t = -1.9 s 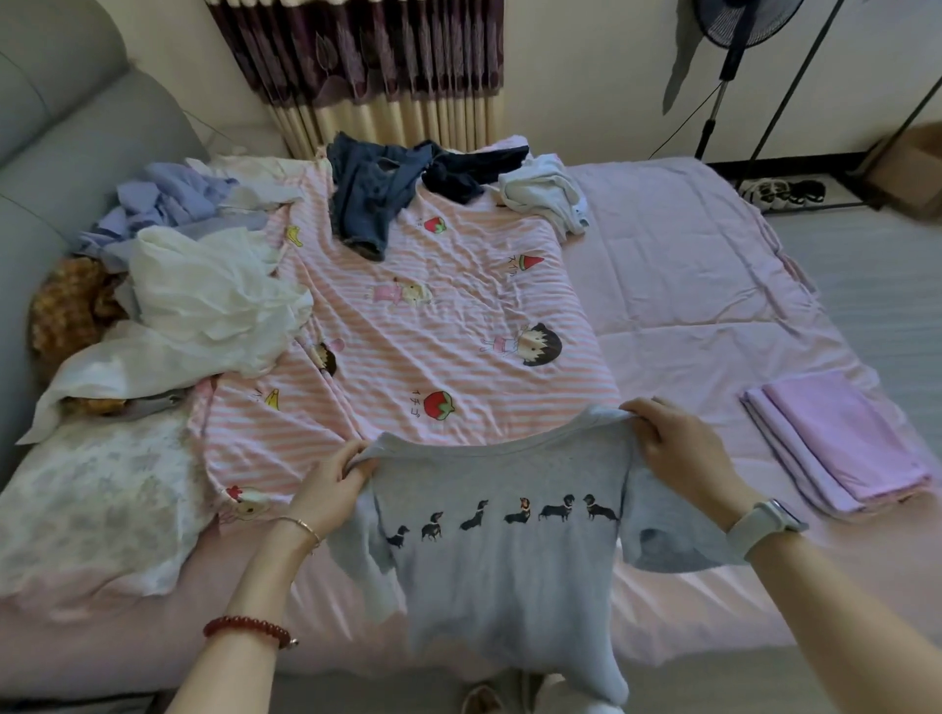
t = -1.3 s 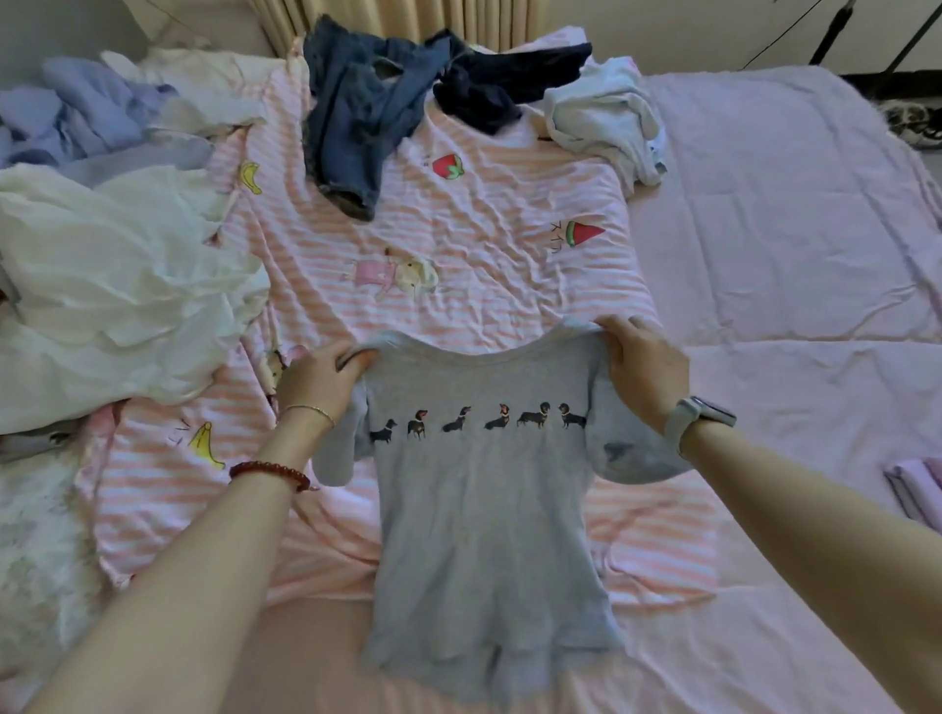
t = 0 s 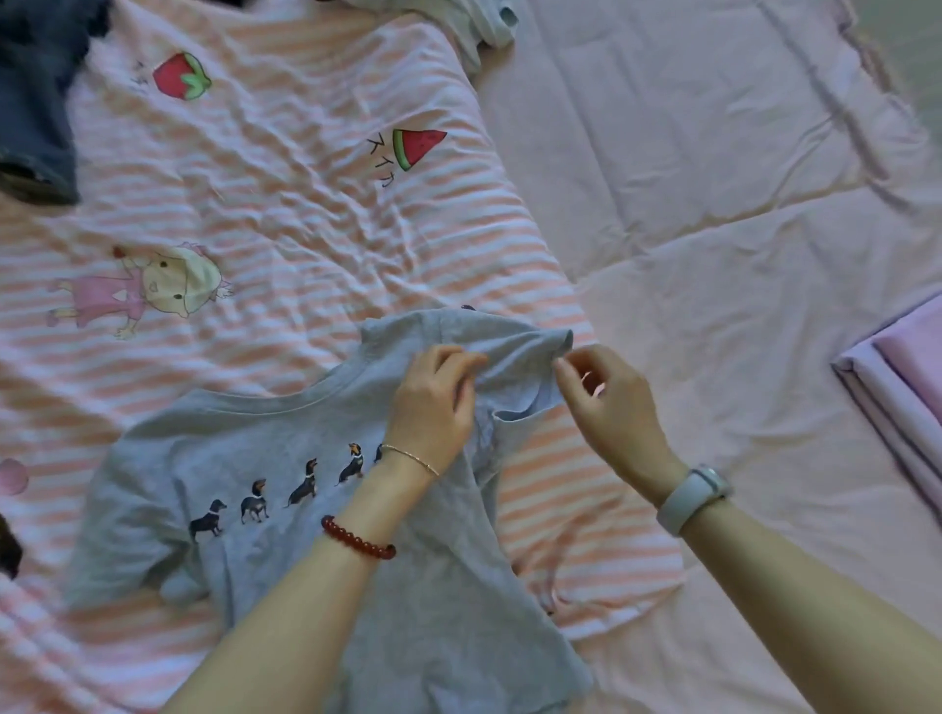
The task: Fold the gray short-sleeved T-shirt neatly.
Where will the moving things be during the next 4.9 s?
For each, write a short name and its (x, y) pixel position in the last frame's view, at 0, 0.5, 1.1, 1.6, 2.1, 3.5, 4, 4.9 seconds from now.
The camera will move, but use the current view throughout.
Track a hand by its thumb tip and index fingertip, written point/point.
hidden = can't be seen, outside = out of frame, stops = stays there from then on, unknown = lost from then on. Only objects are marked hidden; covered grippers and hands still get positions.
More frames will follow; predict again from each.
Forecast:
gray dog-print T-shirt: (386, 548) (386, 531) (385, 541) (398, 531) (399, 520) (420, 533) (408, 550) (396, 595)
left hand: (463, 376)/(476, 357) (521, 305)/(514, 309) (503, 442)/(497, 409) outside/(467, 660) outside/(460, 695) outside outside (221, 557)/(220, 563)
right hand: (557, 360)/(561, 375) (520, 430)/(533, 434) (601, 514)/(597, 503) outside/(595, 698) outside/(574, 693) outside outside (315, 536)/(296, 485)

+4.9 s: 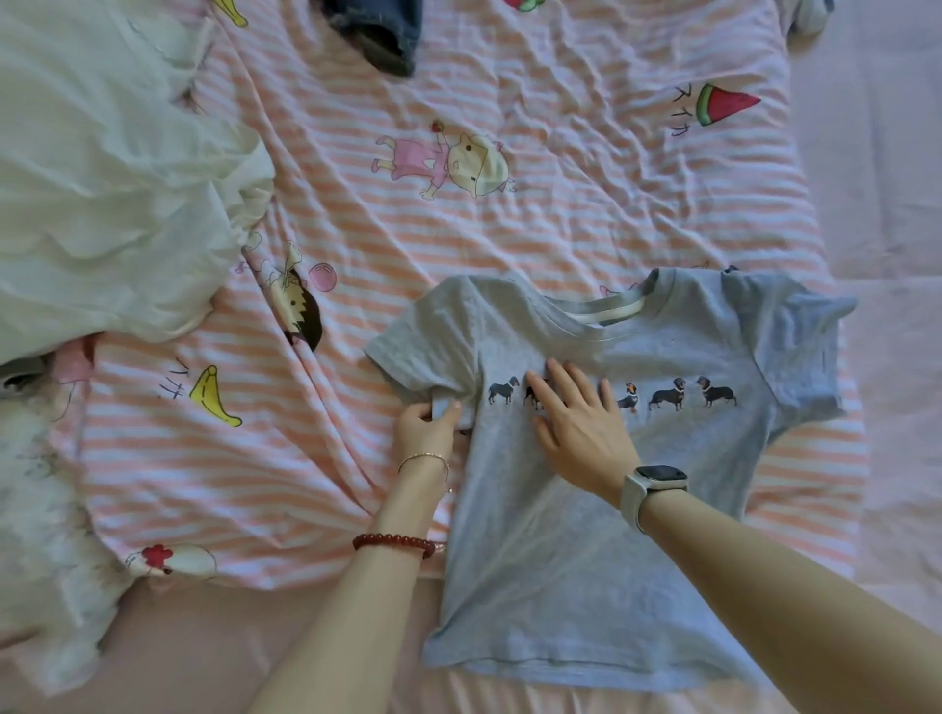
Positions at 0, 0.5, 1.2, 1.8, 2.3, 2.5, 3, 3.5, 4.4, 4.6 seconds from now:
gray dog-print T-shirt: (596, 486) (589, 486) (582, 471) (583, 466) (591, 474) (598, 471) (597, 472) (599, 458) (617, 457) (627, 456)
left hand: (454, 400)/(443, 406) (411, 383)/(406, 392) (399, 400)/(389, 391) (503, 398)/(505, 349) (491, 420)/(468, 399) (476, 439)/(462, 410) (470, 404)/(456, 402) (480, 385)/(473, 395) (578, 394)/(561, 366) (657, 338)/(661, 289)
right hand: (538, 412)/(529, 366) (484, 368)/(466, 335) (401, 278)/(386, 256) (542, 314)/(516, 331) (530, 311)/(522, 319) (544, 313)/(553, 322) (541, 334)/(550, 318) (472, 279)/(482, 267) (762, 306)/(775, 262) (839, 319)/(866, 295)

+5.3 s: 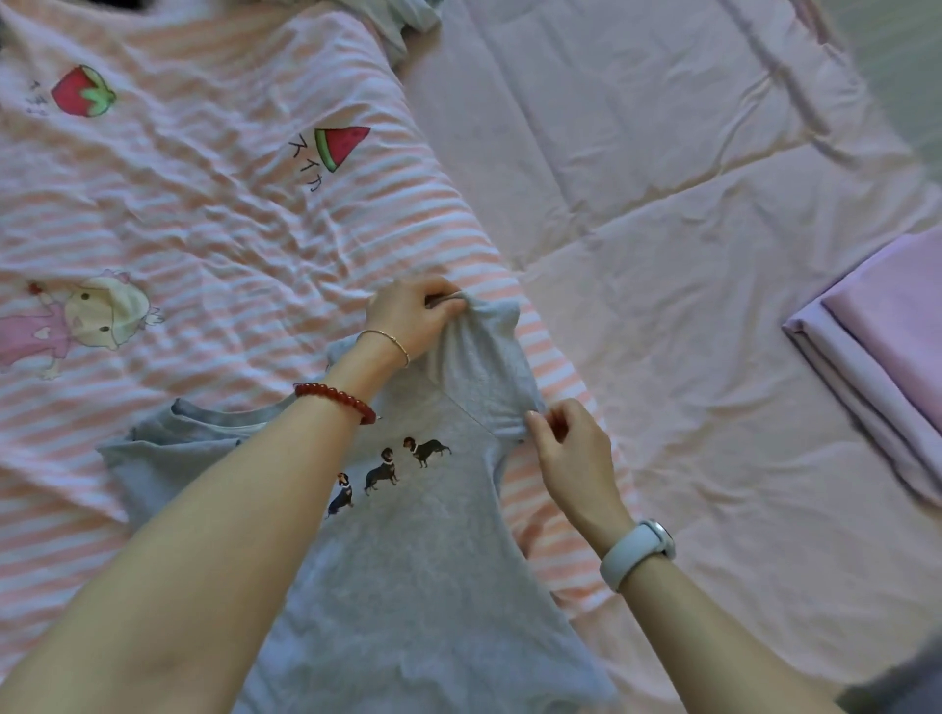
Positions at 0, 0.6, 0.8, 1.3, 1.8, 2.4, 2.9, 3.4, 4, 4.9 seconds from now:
gray dog-print T-shirt: (397, 545) (362, 578) (368, 572) (360, 571) (372, 561) (354, 558) (314, 509) (282, 535) (349, 549) (354, 541)
left hand: (460, 294)/(461, 293) (385, 322)/(370, 363) (370, 398)/(352, 377) (378, 396)/(353, 397) (383, 332)/(368, 327) (205, 443)/(166, 384) (149, 371)/(140, 371) (106, 430)/(98, 422) (278, 651)/(272, 564) (196, 468)/(192, 437)
right hand: (530, 412)/(542, 435) (486, 459)/(452, 432) (491, 481)/(448, 456) (465, 504)/(452, 471) (427, 491)/(420, 447) (352, 376)/(334, 320) (325, 287)/(340, 290) (334, 312)/(334, 313) (462, 543)/(432, 496) (404, 380)/(411, 344)

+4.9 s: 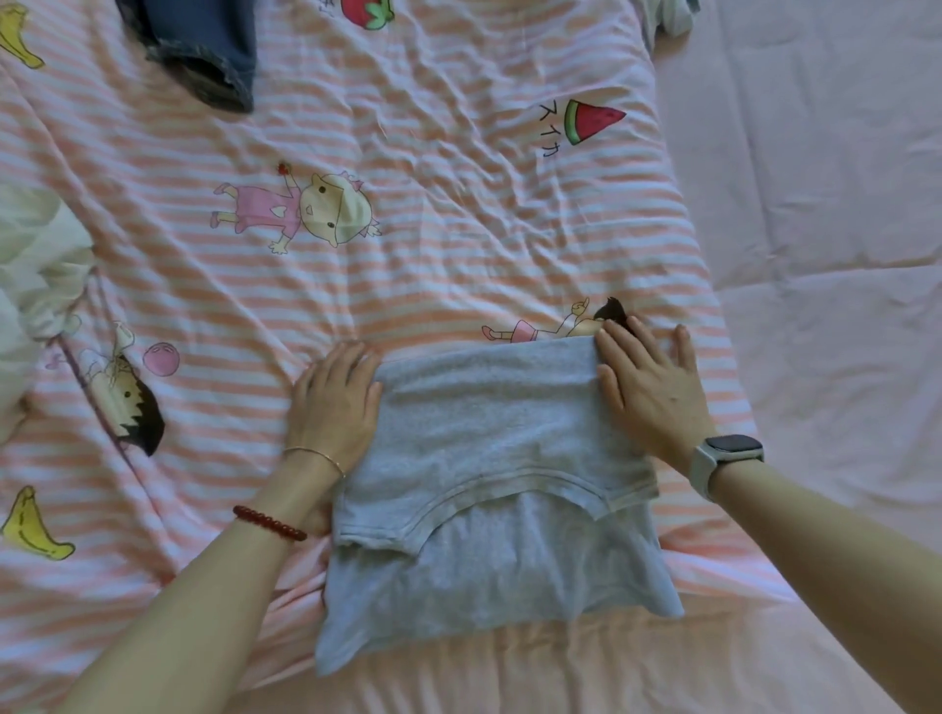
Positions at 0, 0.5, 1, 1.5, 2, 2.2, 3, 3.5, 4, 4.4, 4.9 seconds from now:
gray dog-print T-shirt: (500, 493) (492, 477) (464, 370) (469, 413) (466, 410) (462, 410) (447, 408) (456, 407) stops
left hand: (377, 376)/(373, 347) (362, 369)/(350, 375) (297, 288)/(303, 269) (340, 468)/(348, 452) (315, 337)/(325, 344) (303, 333)/(309, 356) (233, 363)/(256, 375) (406, 365)/(400, 328) (437, 394)/(426, 339) (529, 463)/(522, 418) (604, 492)/(593, 463)
right hand: (600, 361)/(599, 330) (601, 342)/(614, 334) (629, 287)/(637, 282) (606, 492)/(595, 464) (503, 385)/(503, 329) (505, 389)/(504, 334) (511, 389)/(512, 342) (450, 384)/(448, 342) (619, 339)/(616, 321) (619, 324)/(612, 322) (607, 319)/(603, 314)

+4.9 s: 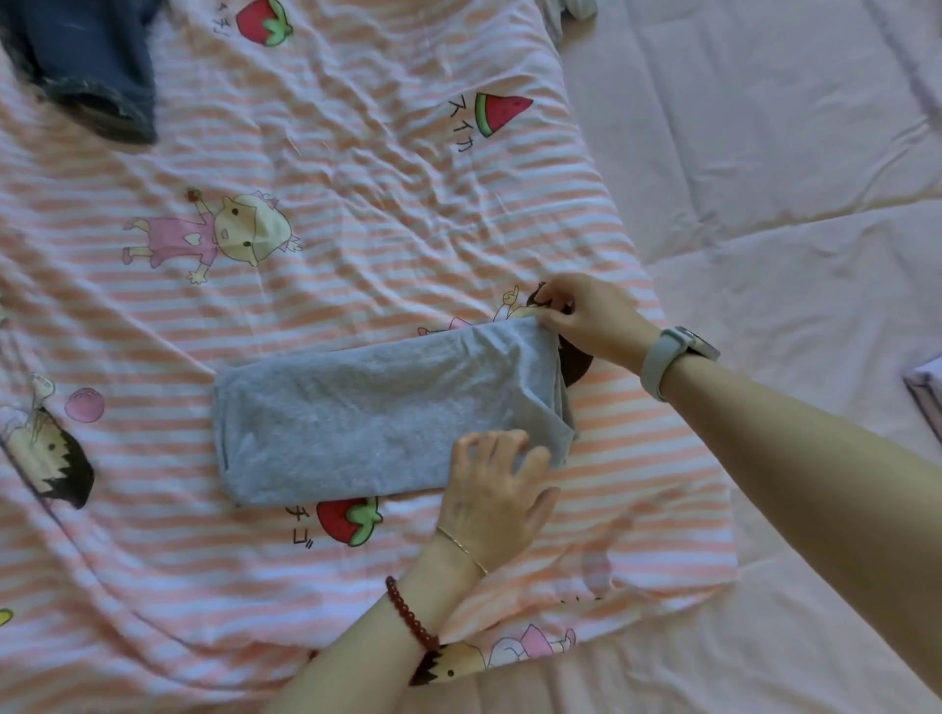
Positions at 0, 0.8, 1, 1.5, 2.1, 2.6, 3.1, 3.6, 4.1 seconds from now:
gray dog-print T-shirt: (395, 412) (397, 412) (400, 412) (399, 414) (409, 410) (408, 413) (401, 411) (394, 412) (290, 448)
left hand: (551, 480)/(536, 452) (547, 447)/(553, 445) (550, 463)/(538, 456) (522, 466)/(532, 459) (333, 405)/(297, 363) (324, 381)/(292, 340) (366, 454)/(340, 398) (359, 444)/(344, 397) (207, 455)/(234, 446)
right hand: (536, 306)/(533, 301) (565, 307)/(571, 317) (572, 308)/(573, 312) (588, 327)/(570, 305) (558, 374)/(564, 324) (496, 360)/(496, 319) (551, 379)/(571, 384) (515, 379)/(528, 392) (321, 399)/(311, 383)

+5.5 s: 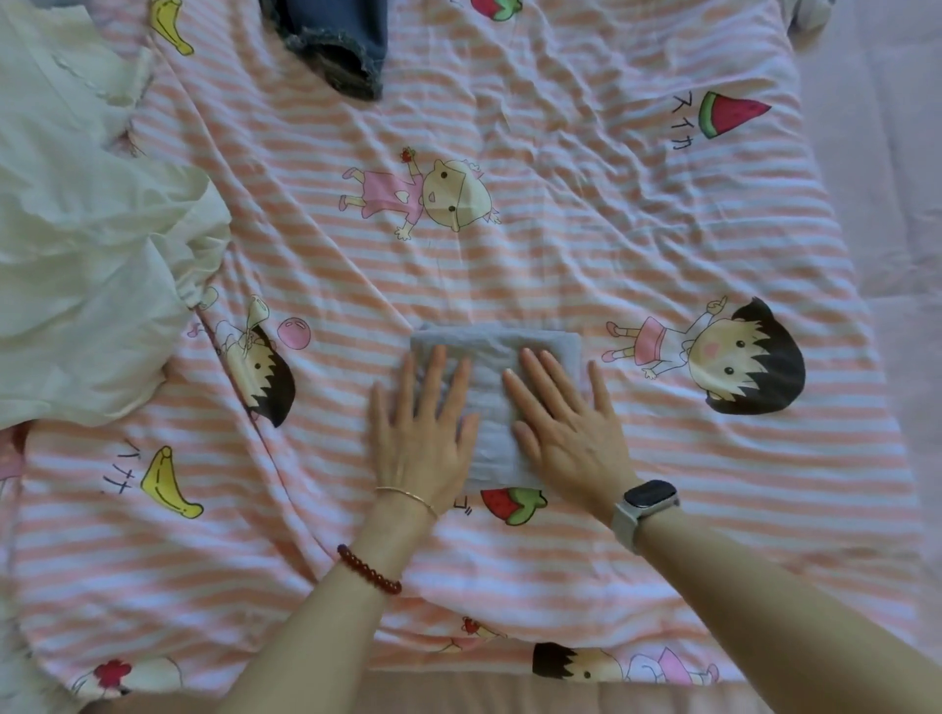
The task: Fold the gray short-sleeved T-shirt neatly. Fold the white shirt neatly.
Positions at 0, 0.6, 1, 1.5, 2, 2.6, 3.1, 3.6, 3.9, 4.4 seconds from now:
gray dog-print T-shirt: (495, 405) (494, 412) outside outside outside outside outside outside outside hidden
left hand: (472, 406)/(454, 350) (437, 375)/(431, 367) (563, 708)/(545, 643) outside outside outside outside outside unknown
right hand: (520, 418)/(515, 378) (553, 406)/(562, 386) outside/(762, 702) outside outside outside outside outside unknown

